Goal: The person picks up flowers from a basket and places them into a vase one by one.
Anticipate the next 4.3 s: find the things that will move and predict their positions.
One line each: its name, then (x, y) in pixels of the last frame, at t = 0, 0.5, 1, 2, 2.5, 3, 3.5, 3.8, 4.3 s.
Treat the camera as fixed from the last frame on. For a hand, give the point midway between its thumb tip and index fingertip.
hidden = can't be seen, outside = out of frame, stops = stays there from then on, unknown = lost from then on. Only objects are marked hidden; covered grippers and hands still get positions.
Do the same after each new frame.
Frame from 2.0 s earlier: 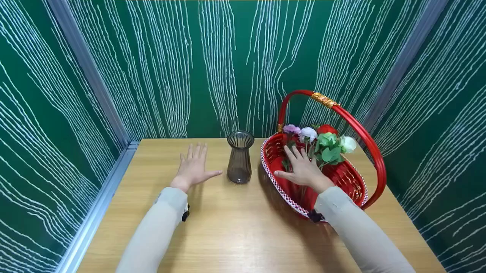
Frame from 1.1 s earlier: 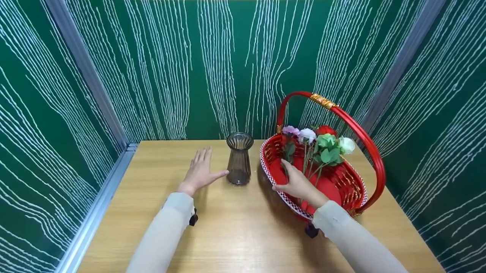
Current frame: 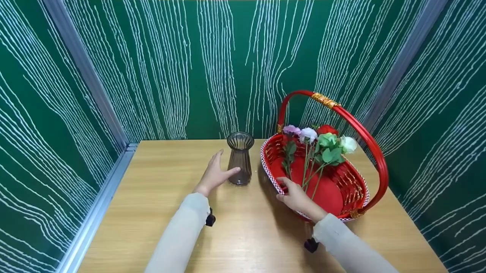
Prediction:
smoky ribbed glass vase: (240, 160) (240, 160) (240, 159) (240, 160) (240, 162) (239, 166) (238, 172) (238, 176) (237, 184)
left hand: (240, 157) (245, 157) (247, 158) (249, 159) (248, 162) (248, 167) (247, 174) (247, 178) (246, 187)

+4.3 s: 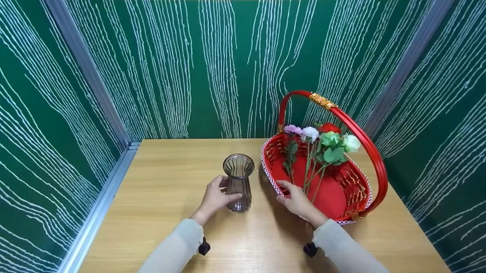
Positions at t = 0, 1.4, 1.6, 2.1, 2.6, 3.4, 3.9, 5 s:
right hand: (286, 188) (286, 188) (286, 188) (293, 181) (307, 177) (325, 175) (330, 178) (329, 181)

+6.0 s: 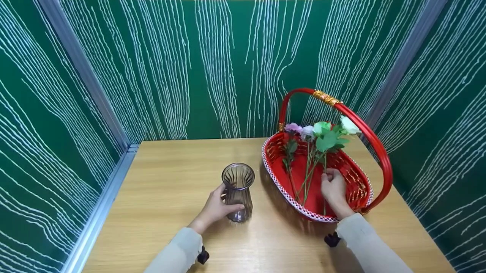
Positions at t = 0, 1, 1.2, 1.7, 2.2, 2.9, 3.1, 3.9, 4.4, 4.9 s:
green rose with stem: (324, 154) (306, 145) (301, 145) (287, 153) (293, 151) (289, 145) (287, 144) (273, 137) stops
cream white rose with stem: (329, 146) (303, 138) (296, 138) (283, 142) (268, 157) (263, 156) stops
right hand: (334, 172) (321, 162) (316, 162) (308, 169) (311, 167) (306, 161) (303, 158) (290, 153) (286, 151) (282, 149)

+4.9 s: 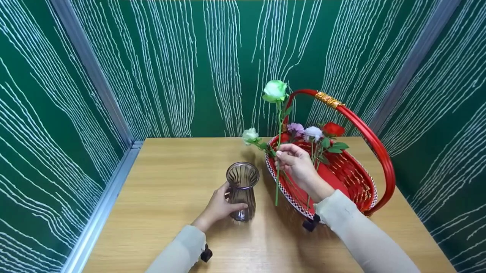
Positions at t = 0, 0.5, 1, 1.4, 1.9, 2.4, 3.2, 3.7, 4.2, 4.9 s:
green rose with stem: (280, 135) (274, 126) (268, 124) (257, 124) (250, 131) (243, 143) (241, 159) stops
right hand: (287, 150) (280, 136) (274, 134) (264, 138) (259, 146) (254, 158) (260, 159) (274, 157) (286, 156) (295, 166)

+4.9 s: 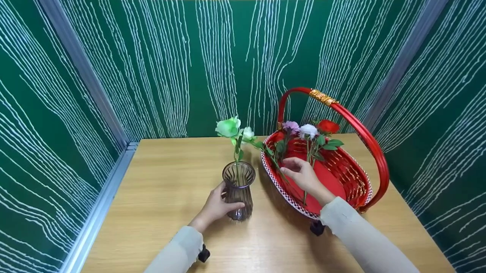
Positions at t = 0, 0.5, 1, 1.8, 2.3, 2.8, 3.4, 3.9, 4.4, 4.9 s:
cream white rose with stem: (270, 156) (270, 156) (270, 156) (272, 157) (273, 158) (278, 150) (281, 145) (282, 144) (279, 141) (274, 144)
right hand: (291, 164) (296, 174) (298, 181) (295, 182) (299, 178) (301, 172) (302, 168) (300, 167) (297, 163) (288, 167)

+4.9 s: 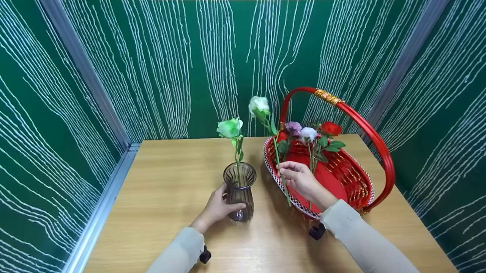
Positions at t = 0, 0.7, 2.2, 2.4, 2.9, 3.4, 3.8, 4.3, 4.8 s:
cream white rose with stem: (275, 144) (272, 140) (264, 126) (261, 126) (249, 130) (246, 138) (245, 145) (245, 157) (245, 157)
right hand: (289, 168) (280, 162) (267, 140) (265, 141) (258, 147) (255, 160) (255, 167) (260, 167) (270, 163)

